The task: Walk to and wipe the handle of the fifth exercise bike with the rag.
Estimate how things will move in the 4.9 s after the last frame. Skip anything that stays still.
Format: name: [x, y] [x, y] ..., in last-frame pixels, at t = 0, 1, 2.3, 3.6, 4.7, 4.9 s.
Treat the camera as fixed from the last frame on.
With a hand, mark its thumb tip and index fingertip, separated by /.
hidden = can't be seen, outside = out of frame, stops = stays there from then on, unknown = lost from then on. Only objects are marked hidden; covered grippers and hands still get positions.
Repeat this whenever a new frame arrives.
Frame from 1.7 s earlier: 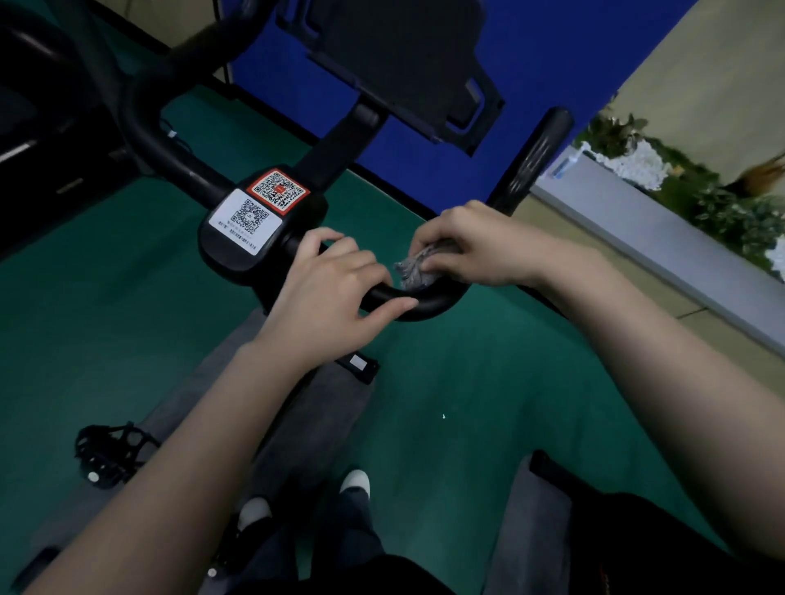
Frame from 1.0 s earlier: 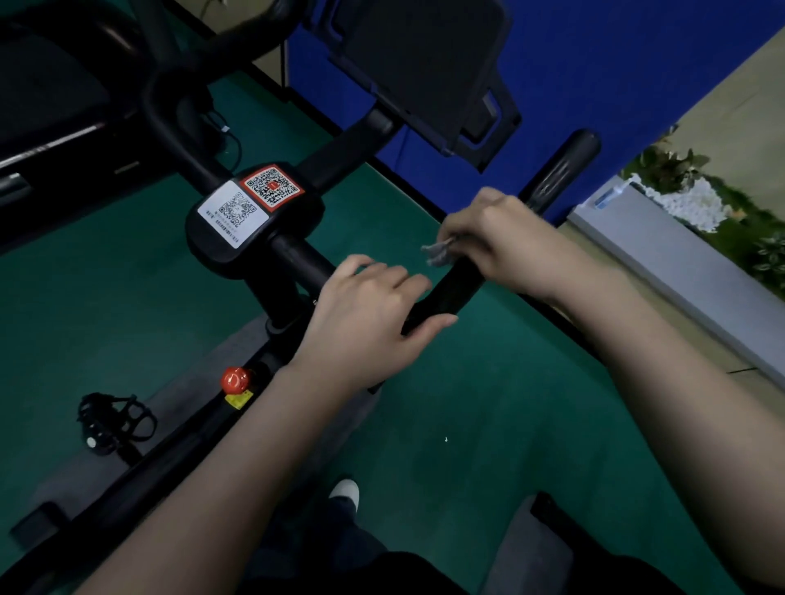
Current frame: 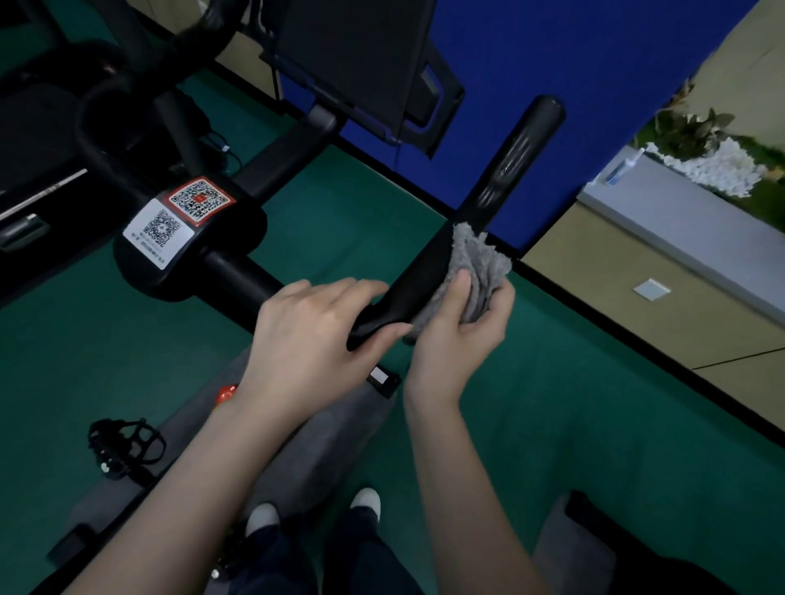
gray cleaning rag: [472, 272] [419, 321] [473, 262] [428, 201] [444, 193] [441, 202]
left hand: [409, 318]/[383, 292] [406, 322]/[390, 292] [442, 280]/[417, 252] [432, 281]/[412, 254] [435, 272]/[405, 263] [459, 254]/[424, 242]
right hand: [466, 274]/[473, 270] [419, 309]/[412, 282] [474, 254]/[473, 248] [424, 197]/[427, 199] [435, 193]/[452, 192] [446, 198]/[439, 202]

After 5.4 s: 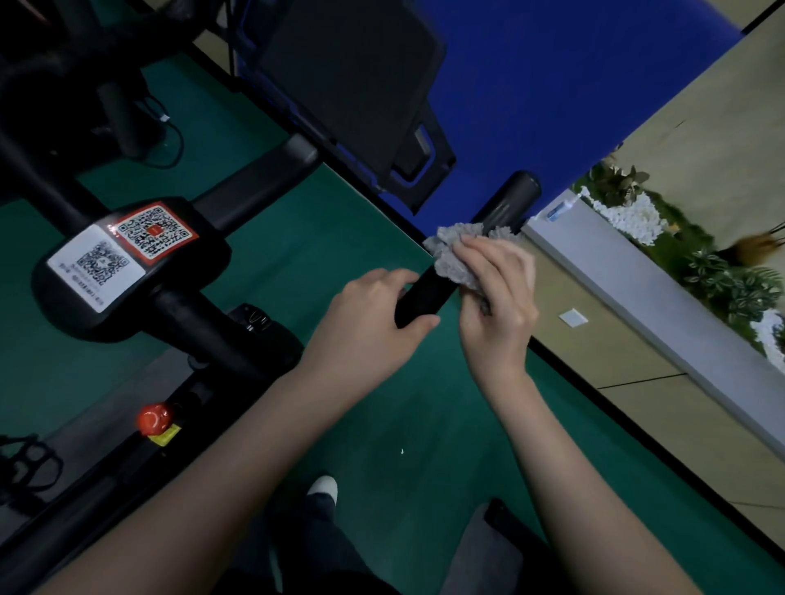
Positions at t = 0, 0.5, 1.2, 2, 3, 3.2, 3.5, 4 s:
gray cleaning rag: [464, 254] [474, 273] [522, 235] [511, 239] [538, 169] [522, 167] [545, 177] [486, 182]
right hand: [488, 277]/[468, 241] [483, 271]/[491, 250] [533, 238]/[533, 228] [529, 229]/[500, 227] [538, 152]/[533, 142] [522, 161]/[513, 154] [544, 157]/[530, 157] [489, 170]/[479, 169]

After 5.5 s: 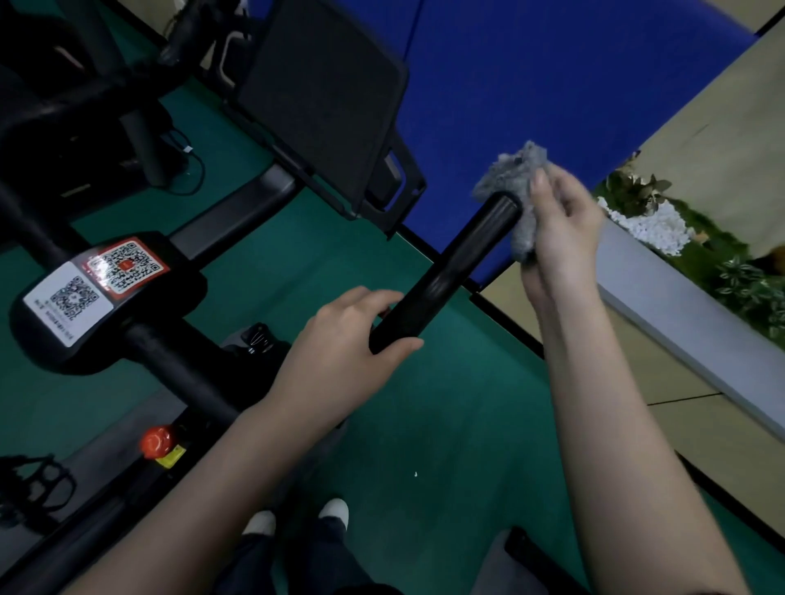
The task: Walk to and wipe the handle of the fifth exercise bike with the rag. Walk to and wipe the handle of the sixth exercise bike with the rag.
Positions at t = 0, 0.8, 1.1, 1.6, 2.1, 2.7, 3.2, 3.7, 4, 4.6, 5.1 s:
gray cleaning rag: [518, 188] [440, 288] [423, 328] [477, 366] [542, 467] [686, 583] outside [719, 410] [688, 325] [632, 212] [559, 147]
left hand: [423, 336]/[409, 297] [418, 335]/[408, 295] [418, 335]/[409, 294] [424, 339]/[407, 295] [465, 383]/[459, 316] [526, 501]/[516, 449] [578, 512]/[560, 457] [580, 378]/[560, 344] [563, 316]/[541, 289] [531, 234]/[504, 219] [498, 188]/[470, 179]
right hand: [534, 176]/[523, 167] [451, 272]/[446, 258] [427, 302]/[424, 292] [486, 356]/[486, 347] [555, 457]/[561, 443] [704, 582]/[701, 563] outside/[778, 593] [730, 407]/[730, 397] [696, 319]/[693, 312] [636, 205]/[632, 200] [561, 140]/[554, 136]

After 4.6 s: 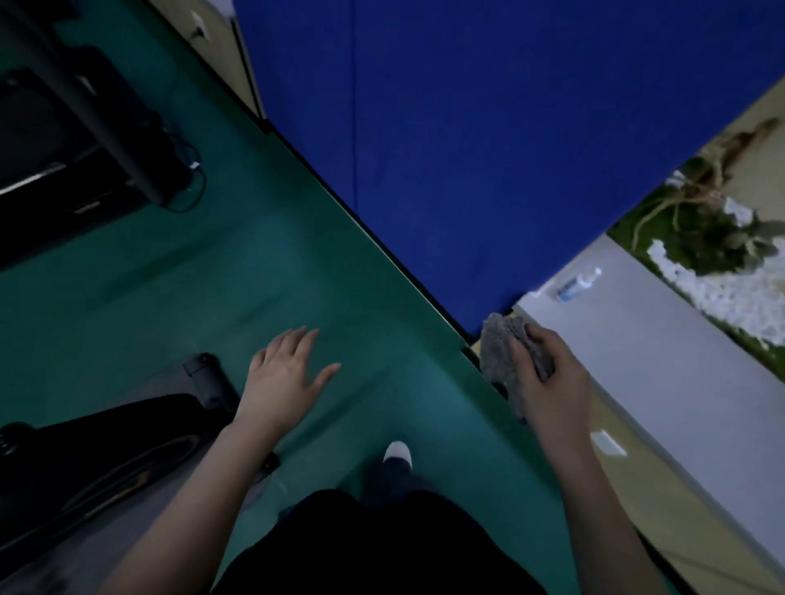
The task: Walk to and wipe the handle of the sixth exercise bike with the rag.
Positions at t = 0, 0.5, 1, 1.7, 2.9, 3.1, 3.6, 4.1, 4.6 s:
gray cleaning rag: [507, 353] [421, 217] [333, 109] [190, 21] outside outside outside outside outside
left hand: [334, 362]/[311, 327] [318, 276]/[290, 257] [234, 180]/[208, 174] [150, 128]/[117, 138] outside outside outside outside outside
right hand: [514, 342]/[514, 329] [421, 206]/[419, 198] [331, 97]/[330, 93] [182, 9]/[178, 8] outside outside outside outside outside

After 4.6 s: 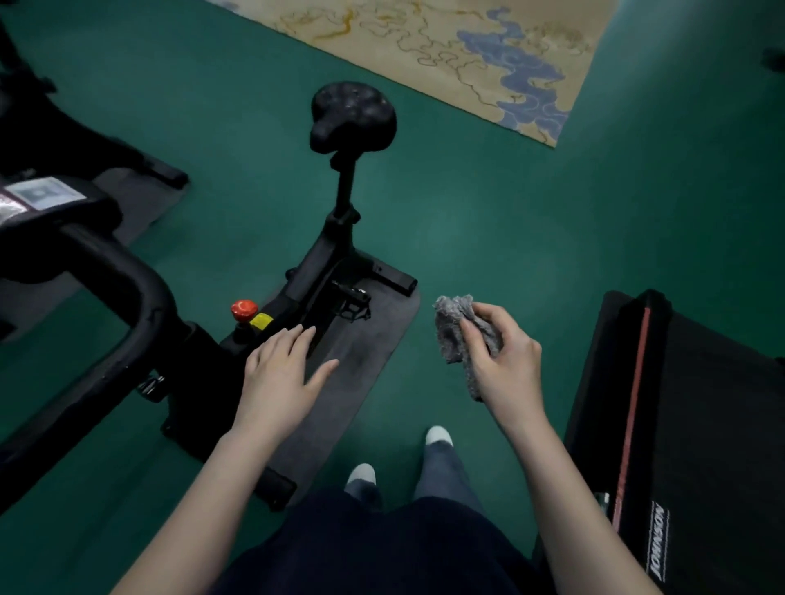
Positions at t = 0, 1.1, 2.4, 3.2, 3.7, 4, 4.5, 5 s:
gray cleaning rag: [460, 332] [362, 231] outside outside outside outside outside outside
left hand: [331, 358]/[308, 323] [297, 365]/[241, 378] outside outside outside outside outside outside
right hand: [462, 321]/[464, 309] [356, 222]/[346, 217] outside outside outside outside outside outside

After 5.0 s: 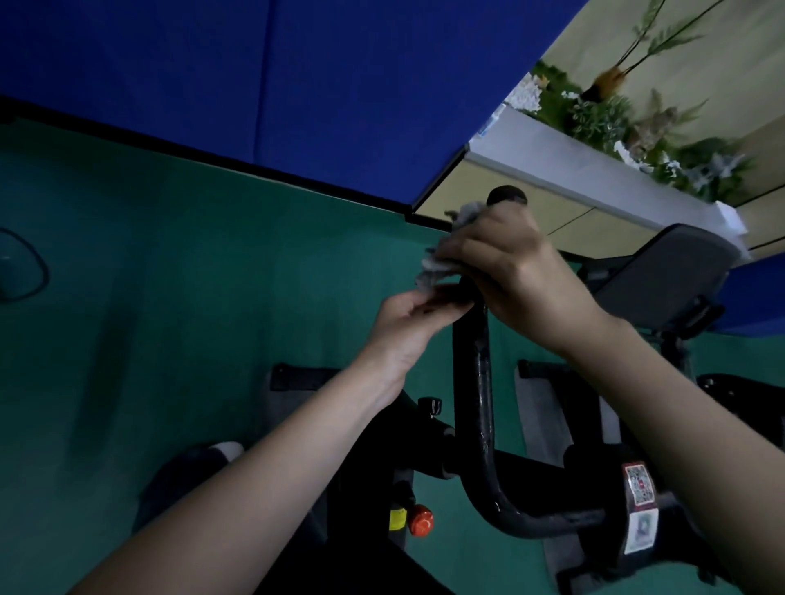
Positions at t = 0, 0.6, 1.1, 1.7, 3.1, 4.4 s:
gray cleaning rag: [450, 245] [553, 216] [509, 239] [496, 273] [492, 320] [503, 350]
left hand: [467, 303]/[470, 289] [467, 310]/[472, 291] [459, 319]/[462, 292] [463, 313]/[460, 286] [491, 232]/[486, 214] [519, 270]/[510, 262]
right hand: [442, 255]/[441, 244] [582, 211]/[572, 195] [530, 236]/[512, 217] [508, 245]/[487, 228] [492, 327]/[493, 312] [509, 346]/[507, 330]

